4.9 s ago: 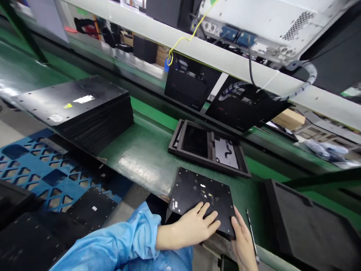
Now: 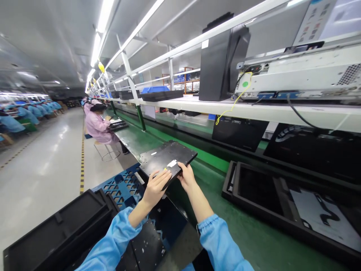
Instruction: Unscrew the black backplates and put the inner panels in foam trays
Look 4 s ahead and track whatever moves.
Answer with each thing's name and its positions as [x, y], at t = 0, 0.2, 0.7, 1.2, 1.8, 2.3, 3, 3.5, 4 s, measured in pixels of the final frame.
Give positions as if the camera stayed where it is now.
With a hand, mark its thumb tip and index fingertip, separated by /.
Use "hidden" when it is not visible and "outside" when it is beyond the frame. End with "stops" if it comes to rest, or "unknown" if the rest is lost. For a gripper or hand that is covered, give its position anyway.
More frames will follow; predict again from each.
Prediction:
black backplate with yellow and white stickers: [168, 160] [172, 160] [215, 206] outside outside outside outside outside outside
left hand: [167, 181]/[173, 176] [155, 172]/[158, 161] [164, 164]/[163, 158] [225, 269]/[240, 259] outside outside outside outside outside
right hand: [178, 162]/[180, 161] [179, 159]/[184, 159] [226, 221]/[230, 212] outside outside outside outside outside outside

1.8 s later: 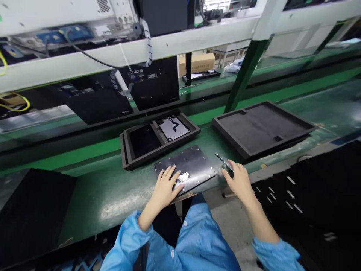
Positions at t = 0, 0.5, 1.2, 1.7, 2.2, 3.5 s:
thin metal pry tool: [225, 162] [229, 179] [209, 196] [208, 196] [208, 197] [218, 186]
left hand: [181, 185]/[180, 172] [190, 159]/[185, 150] [192, 162]/[188, 154] [192, 162]/[188, 154] [192, 162]/[188, 154] [187, 166]/[190, 163]
right hand: [223, 171]/[224, 166] [231, 183]/[228, 184] [212, 199]/[206, 200] [209, 198]/[204, 197] [210, 198]/[204, 198] [219, 185]/[217, 189]

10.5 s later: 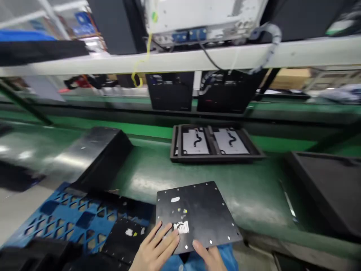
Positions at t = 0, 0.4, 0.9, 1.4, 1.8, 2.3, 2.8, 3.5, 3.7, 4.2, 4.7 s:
black backplate with white labels: [196, 216] [230, 207] [226, 207] [224, 199] [221, 197] [219, 196] [223, 199] [226, 198] [227, 199] [228, 198] [230, 200]
thin metal pry tool: [288, 201] [288, 201] [287, 199] outside outside [258, 255] [260, 253] [253, 246] [253, 245] [257, 246] [264, 251]
left hand: [167, 250]/[178, 241] [212, 230]/[218, 223] [236, 205]/[234, 187] [243, 193]/[235, 178] [244, 193]/[236, 180] [244, 193]/[237, 180] [244, 193]/[238, 181] [245, 194]/[239, 180] [246, 195]/[239, 180] [245, 194]/[238, 178] [245, 235]/[245, 200]
right hand: [194, 243]/[189, 243] [265, 247]/[259, 254] [285, 201]/[286, 204] outside outside/[253, 267] [256, 260]/[246, 245] [259, 260]/[248, 244] [252, 255]/[246, 240] [249, 252]/[246, 239] [256, 254]/[250, 239] [271, 257]/[261, 247]

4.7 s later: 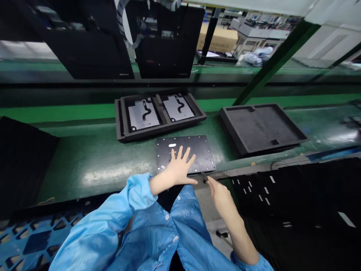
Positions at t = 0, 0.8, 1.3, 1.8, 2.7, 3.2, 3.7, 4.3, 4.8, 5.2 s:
black backplate with white labels: [185, 155] [188, 137] [183, 132] [184, 130] [186, 145] [183, 149] [184, 148] [185, 130] [184, 142] [184, 143]
thin metal pry tool: [206, 180] [232, 157] [226, 152] stops
dark grey foam tray: [262, 128] [262, 128] [262, 128] [262, 128] [269, 122] [186, 99] [165, 106] stops
black and silver inner panel: hidden [178, 162] [178, 162] [178, 162] [178, 162] [178, 162] [178, 162] [184, 151] [191, 114] [196, 90]
left hand: [194, 176]/[194, 152] [186, 133]/[194, 131] [189, 126]/[197, 123] [192, 126]/[196, 122] [192, 141]/[197, 139] [195, 148]/[198, 145] [192, 139]/[196, 139] [195, 126]/[196, 125] [197, 137]/[197, 134] [195, 140]/[197, 139]
right hand: [210, 181]/[205, 178] [232, 163]/[230, 157] [186, 167]/[181, 156] [201, 151]/[190, 146] [241, 124]/[245, 123] [148, 79]/[158, 89] [159, 159]/[157, 160] [206, 151]/[198, 148] unknown

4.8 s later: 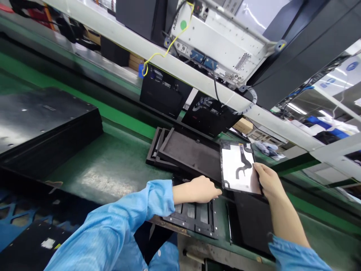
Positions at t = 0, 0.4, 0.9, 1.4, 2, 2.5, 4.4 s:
black backplate with white labels: [200, 194] [200, 196] [200, 199] [198, 203] [203, 203] [200, 207] [46, 220]
dark grey foam tray: [192, 154] [192, 154] [192, 154] [192, 154] [194, 155] [187, 148] [187, 148]
black and silver inner panel: [214, 173] [221, 156] [204, 158] [209, 155] [212, 162] [212, 162] hidden
left hand: [215, 197]/[215, 194] [212, 199]/[214, 198] [208, 208]/[211, 206] [207, 215]/[211, 210] [204, 217]/[210, 211] [209, 226]/[215, 219] [26, 253]/[43, 243]

